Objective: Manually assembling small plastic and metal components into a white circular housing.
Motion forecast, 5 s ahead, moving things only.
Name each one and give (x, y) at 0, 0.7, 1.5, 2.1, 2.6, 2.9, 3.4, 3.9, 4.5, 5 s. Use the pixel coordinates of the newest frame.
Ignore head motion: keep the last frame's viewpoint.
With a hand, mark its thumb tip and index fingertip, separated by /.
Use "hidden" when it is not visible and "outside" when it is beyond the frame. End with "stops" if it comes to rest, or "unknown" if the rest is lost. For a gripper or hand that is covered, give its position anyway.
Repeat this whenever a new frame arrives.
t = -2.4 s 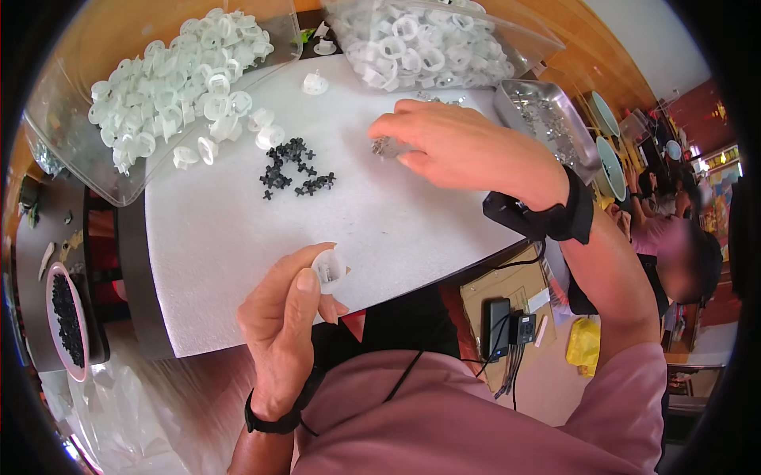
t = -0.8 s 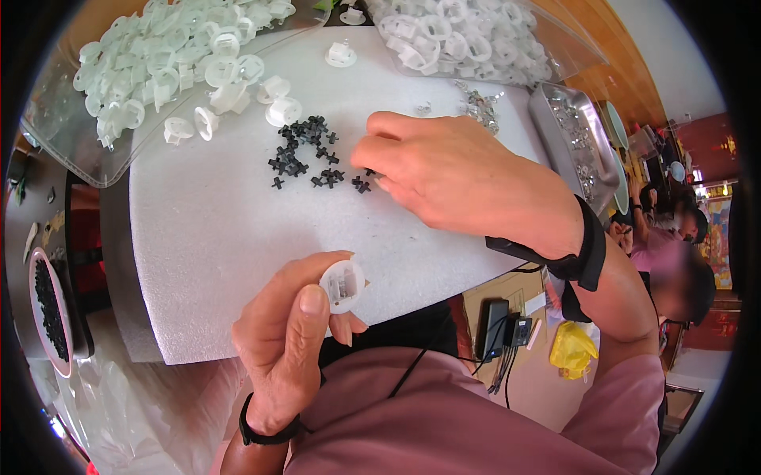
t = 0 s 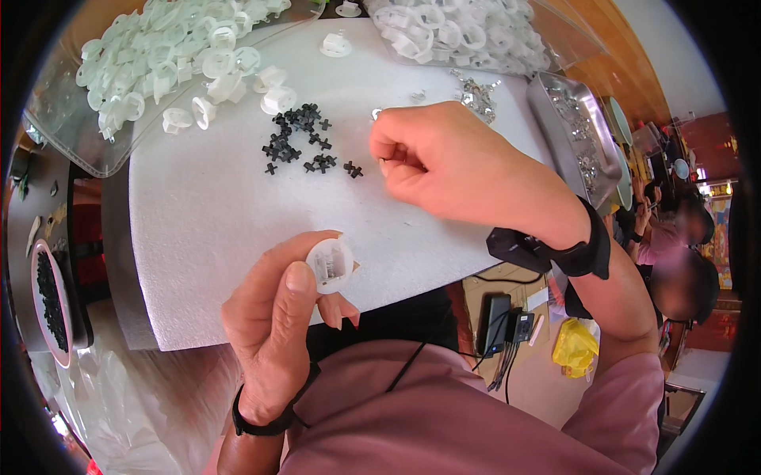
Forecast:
small black cross-shaped piece: hidden hidden (394, 187) hidden hidden hidden (409, 189) (408, 201) (407, 216) (384, 198)
right hand: (398, 170)/(395, 162) (412, 176)/(410, 182) (416, 181)/(412, 183) (416, 193)/(409, 186) (416, 192)/(404, 175) (399, 189)/(397, 176) (415, 187)/(423, 192) (417, 195)/(408, 200) (422, 199)/(409, 215) (404, 201)/(396, 204)

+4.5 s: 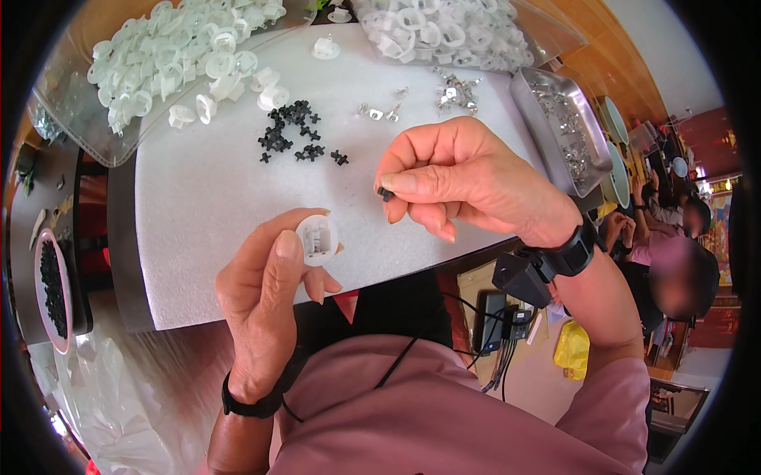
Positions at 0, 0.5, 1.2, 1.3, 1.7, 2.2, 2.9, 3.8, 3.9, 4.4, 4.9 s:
white circular plastic housing: (316, 240) (311, 239) (310, 247) (307, 248) (296, 251) (292, 246) (299, 253) (315, 265) (315, 264) (310, 257) (310, 255)
small black cross-shaped piece: (385, 192) (369, 183) (326, 206) (319, 210) (290, 228) (292, 234) (295, 242) (314, 255) (314, 252) (306, 246) (309, 247)
left hand: (285, 232)/(316, 217) (282, 229)/(317, 216) (269, 219)/(323, 234) (262, 216)/(319, 232) (257, 213)/(309, 247) (251, 195)/(303, 252) (257, 206)/(323, 228) (287, 220)/(328, 262) (285, 217)/(332, 257) (277, 211)/(320, 254) (278, 207)/(316, 264)
right hand: (398, 176)/(388, 193) (386, 185)/(380, 188) (396, 175)/(395, 162) (384, 185)/(387, 172) (328, 225)/(339, 213) (318, 238)/(312, 214) (329, 246)/(330, 246) (328, 261)/(327, 242) (332, 258)/(327, 248) (338, 239)/(323, 232) (326, 248)/(342, 247)

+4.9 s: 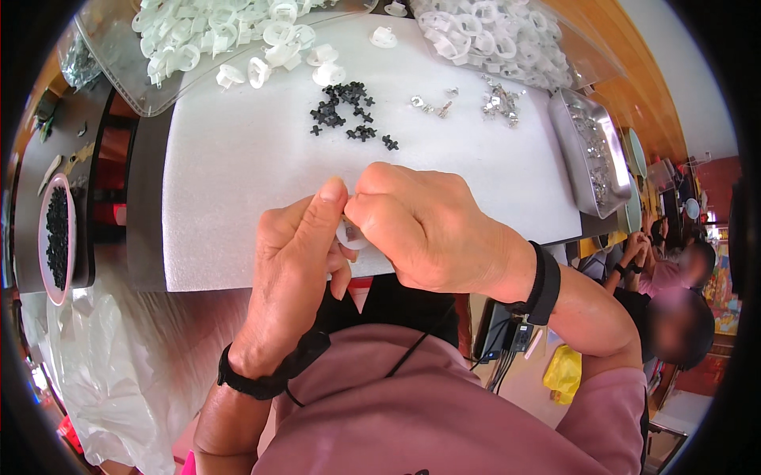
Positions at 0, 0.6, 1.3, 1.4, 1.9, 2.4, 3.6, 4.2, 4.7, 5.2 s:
left hand: (329, 177)/(354, 241) (333, 189)/(375, 213) (337, 204)/(365, 215) (336, 205)/(364, 214) (333, 197)/(363, 210) (332, 190)/(365, 199) (332, 193)/(357, 198) (334, 210)/(356, 221) (312, 199)/(345, 178) (319, 208)/(348, 201)
right hand: (368, 226)/(388, 226) (371, 240)/(388, 223) (360, 243)/(383, 220) (361, 239)/(375, 213) (366, 239)/(378, 205) (368, 219)/(370, 213) (361, 221)/(365, 218) (365, 252)/(367, 229) (359, 251)/(360, 210) (348, 241)/(368, 221)

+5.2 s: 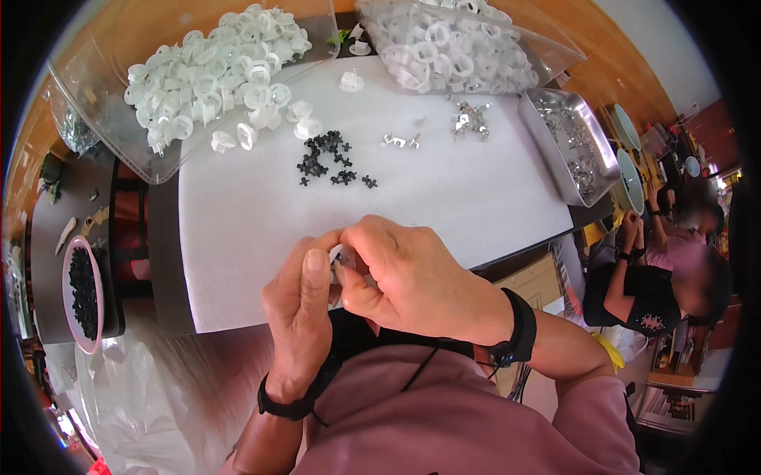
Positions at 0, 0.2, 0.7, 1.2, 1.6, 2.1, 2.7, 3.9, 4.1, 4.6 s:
white circular plastic housing: (340, 261) (339, 258) (336, 251) (406, 224) outside hidden hidden hidden hidden hidden
white circular plastic housing: (308, 128) (308, 128) (308, 128) (308, 128) (308, 128) (308, 128) (308, 128) (308, 128) (308, 128) (340, 111)
left hand: (314, 250)/(341, 239) (314, 246)/(343, 236) (307, 242)/(336, 226) (339, 257)/(338, 212) (346, 258)/(362, 233) (347, 263)/(367, 240) (346, 259)/(368, 241) (346, 258)/(368, 241) (347, 257)/(369, 239) (348, 257)/(364, 233)
right hand: (344, 274)/(358, 254) (345, 272)/(360, 249) (347, 272)/(344, 246) (409, 241)/(416, 202) outside (401, 121)/(382, 115) (396, 128)/(398, 123) (373, 162)/(368, 162) (374, 154)/(370, 152) (351, 109)/(357, 101)

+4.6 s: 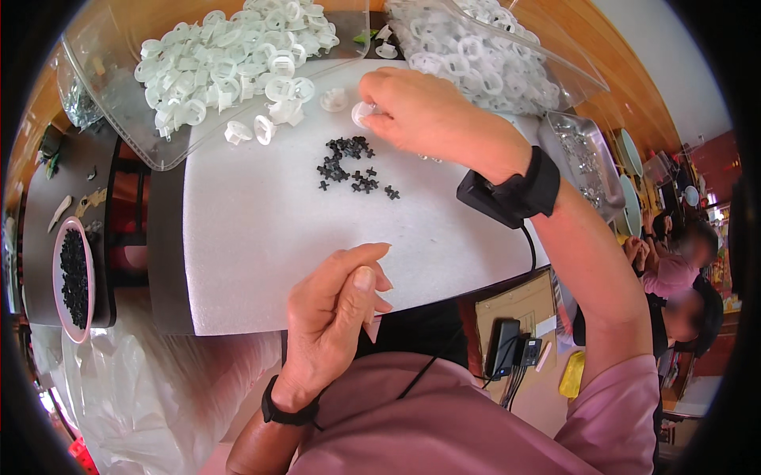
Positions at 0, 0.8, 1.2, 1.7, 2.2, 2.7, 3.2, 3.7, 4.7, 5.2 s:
white circular plastic housing: (365, 115) (365, 260) (379, 251) (368, 266) (360, 265) (368, 265) (363, 270) (369, 275) (370, 276) (366, 271)
small silver metal clip: hidden (439, 157) (439, 157) (439, 157) (439, 157) (432, 154) (446, 165) (432, 239) (376, 282) (363, 277)
left hand: (367, 271)/(382, 246) (358, 262)/(368, 232) (367, 271)/(365, 226) (373, 274)/(366, 231) (359, 285)/(356, 246) (361, 273)/(367, 244) (332, 251)/(372, 250) (343, 251)/(377, 259) (344, 251)/(371, 253) (340, 251)/(372, 254)
right hand: (376, 114)/(382, 106) (395, 251)/(402, 251) (400, 246)/(415, 261) (389, 273)/(404, 288) (404, 276)/(412, 298) (447, 157)/(457, 161) (463, 168)/(468, 171) (452, 239)/(444, 236) (400, 279)/(391, 276) (408, 308)/(401, 289)

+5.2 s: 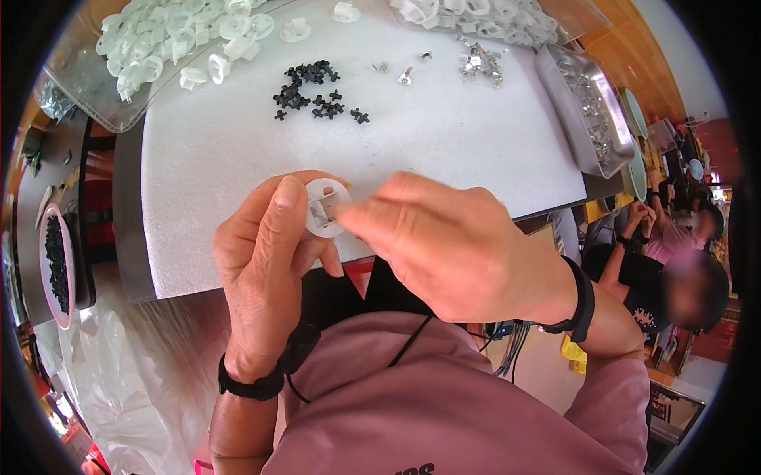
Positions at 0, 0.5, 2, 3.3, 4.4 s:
white circular plastic housing: (325, 207) (325, 202) (329, 212) (346, 227) (321, 212)
small silver metal clip: (321, 214) hidden (330, 214) (343, 223) (317, 213)
left hand: (285, 179)/(334, 186) (291, 182)/(331, 178) (303, 193)/(338, 195) (325, 216)/(361, 209) (281, 190)/(337, 195)
right hand: (377, 251)/(366, 226) (357, 214)/(354, 211) (369, 216)/(363, 202) (405, 135)/(391, 127) (395, 144)/(395, 128)

